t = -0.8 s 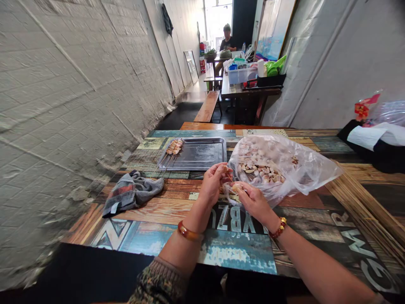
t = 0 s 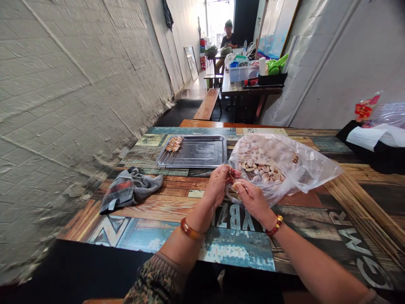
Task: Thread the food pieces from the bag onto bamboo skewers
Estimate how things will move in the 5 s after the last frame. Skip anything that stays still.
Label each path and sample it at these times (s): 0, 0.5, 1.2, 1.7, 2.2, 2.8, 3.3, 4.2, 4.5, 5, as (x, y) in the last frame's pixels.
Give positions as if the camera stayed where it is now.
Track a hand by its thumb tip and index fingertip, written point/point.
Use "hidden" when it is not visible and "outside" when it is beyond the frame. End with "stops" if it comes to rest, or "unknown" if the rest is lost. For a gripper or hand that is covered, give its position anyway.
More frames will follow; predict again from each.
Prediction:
bamboo skewer with meat: (238, 187) (239, 184) (241, 186) (247, 185) (265, 185) (265, 187) (258, 186) (246, 185) stops
small pale meat piece: hidden hidden hidden hidden hidden (251, 168) (244, 175) (236, 172) (237, 172) (239, 169)
left hand: (229, 165)/(233, 172) (228, 163)/(241, 170) (237, 168)/(239, 172) (242, 169)/(247, 168) (247, 168)/(252, 167) (251, 169)/(250, 171) (243, 168)/(239, 169) (237, 167)/(238, 165) (239, 168)/(236, 167) (238, 165)/(240, 165)
right hand: (237, 184)/(231, 188) (240, 179)/(235, 186) (238, 184)/(237, 191) (242, 179)/(238, 180) (266, 167)/(258, 165) (264, 166)/(257, 165) (255, 172)/(248, 171) (243, 179)/(238, 179) stops

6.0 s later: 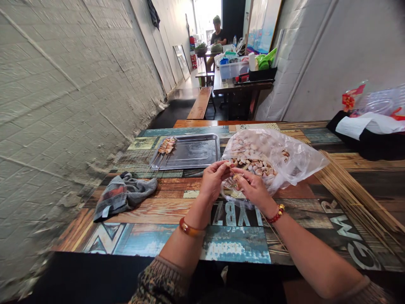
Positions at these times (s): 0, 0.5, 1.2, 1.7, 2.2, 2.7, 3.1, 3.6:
small pale meat piece: (228, 165) (229, 165) (232, 165) (228, 167) (229, 167) (230, 167) (230, 168) (235, 170)
left hand: (229, 164)/(229, 164) (229, 164)/(229, 163) (233, 166)/(231, 163) (227, 162)/(231, 165) (229, 164)/(232, 166) (231, 164)/(233, 168) (232, 165)/(234, 169) (231, 164)/(241, 171)

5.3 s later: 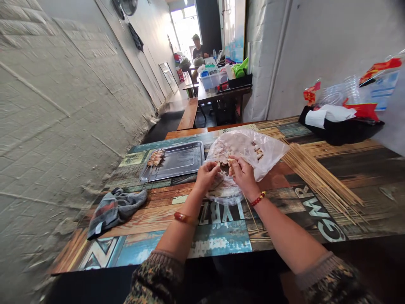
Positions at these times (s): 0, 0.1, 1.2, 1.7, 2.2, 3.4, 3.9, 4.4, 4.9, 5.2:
bamboo skewer with meat: hidden hidden (216, 184) (214, 183) (215, 184) (212, 188) (212, 186) (215, 187) (233, 172) (234, 173)
small pale meat piece: (220, 165) (217, 166) (208, 173) (206, 173) (207, 174) (206, 176) (205, 175) (210, 177) hidden hidden
left hand: (222, 166)/(221, 169) (218, 166)/(218, 168) (209, 173)/(209, 173) (204, 170)/(209, 174) (208, 172)/(210, 179) (204, 170)/(207, 175) (201, 169)/(208, 175) (208, 171)/(212, 176) (209, 170)/(215, 172) (218, 167)/(222, 167)

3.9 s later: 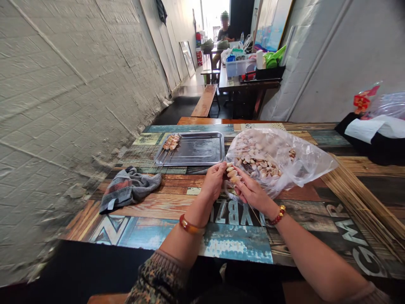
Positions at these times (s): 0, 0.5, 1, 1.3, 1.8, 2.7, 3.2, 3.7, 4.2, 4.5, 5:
bamboo skewer with meat: (237, 183) (239, 185) (262, 172) (264, 173) (263, 170) (243, 176) (240, 177) stops
small tan meat piece: hidden hidden hidden hidden (244, 162) (231, 166) (231, 169) (229, 167) (228, 166) (231, 168) (231, 167)
left hand: (228, 162)/(232, 170) (236, 166)/(236, 171) (235, 165)/(239, 167) (243, 162)/(247, 163) (243, 163)/(242, 165) (232, 163)/(234, 164) (236, 168)/(235, 169) (232, 166)/(232, 164) (228, 163)/(223, 165) (233, 166)/(233, 165) (231, 165)/(232, 165)
right hand: (236, 181)/(231, 167) (235, 181)/(233, 165) (261, 161)/(260, 154) (263, 161)/(261, 153) (263, 161)/(260, 152) (244, 174)/(238, 163) (240, 176)/(234, 167) stops

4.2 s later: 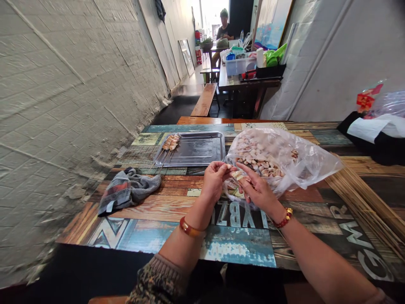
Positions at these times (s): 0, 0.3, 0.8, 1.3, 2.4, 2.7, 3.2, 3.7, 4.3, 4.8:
bamboo skewer with meat: (240, 179) (241, 180) (241, 180) (243, 181) (234, 175) (232, 174) (232, 174) (232, 174) (238, 169) (233, 175)
small tan meat piece: (229, 167) (232, 169) (232, 169) (237, 173) (223, 154) (220, 152) (221, 154) (220, 155) (229, 148) (223, 152)
left hand: (230, 164)/(224, 166) (234, 167)/(234, 166) (233, 167)/(234, 167) (242, 171)/(240, 178) (235, 164)/(235, 170) (230, 162)/(233, 170) (231, 164)/(234, 169) (230, 164)/(235, 171) (243, 170)/(245, 176) (231, 160)/(235, 167)
right hand: (241, 181)/(236, 165) (240, 181)/(234, 167) (241, 180)/(236, 166) (240, 179)/(239, 163) (237, 182)/(235, 189) (237, 184)/(234, 191) (238, 185)/(236, 193) (237, 185)/(235, 194) (242, 179)/(239, 188) (238, 183)/(236, 192)

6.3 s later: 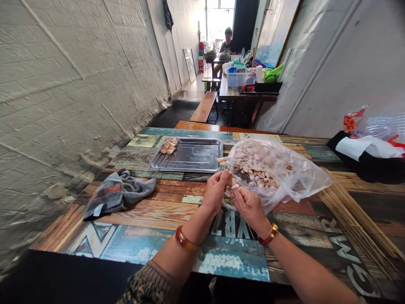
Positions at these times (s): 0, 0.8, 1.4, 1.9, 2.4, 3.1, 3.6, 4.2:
bamboo skewer with meat: (233, 184) (231, 185) (231, 188) (229, 191) (242, 194) (243, 195) (240, 199) (242, 199)
small tan meat piece: (221, 160) (220, 162) (224, 172) (223, 171) (235, 181) (238, 178) (232, 177) (232, 174)
left hand: (228, 170)/(233, 176) (223, 167)/(228, 172) (225, 167)/(226, 174) (225, 167)/(225, 172) (233, 176)/(238, 175) (237, 179)/(237, 176) (236, 175)/(236, 176) (233, 173)/(237, 173)
right hand: (235, 191)/(232, 200) (234, 193)/(232, 202) (234, 194)/(231, 203) (234, 193)/(234, 204) (240, 186)/(237, 180) (243, 186)/(239, 181) (235, 193)/(230, 184) (238, 191)/(232, 179)

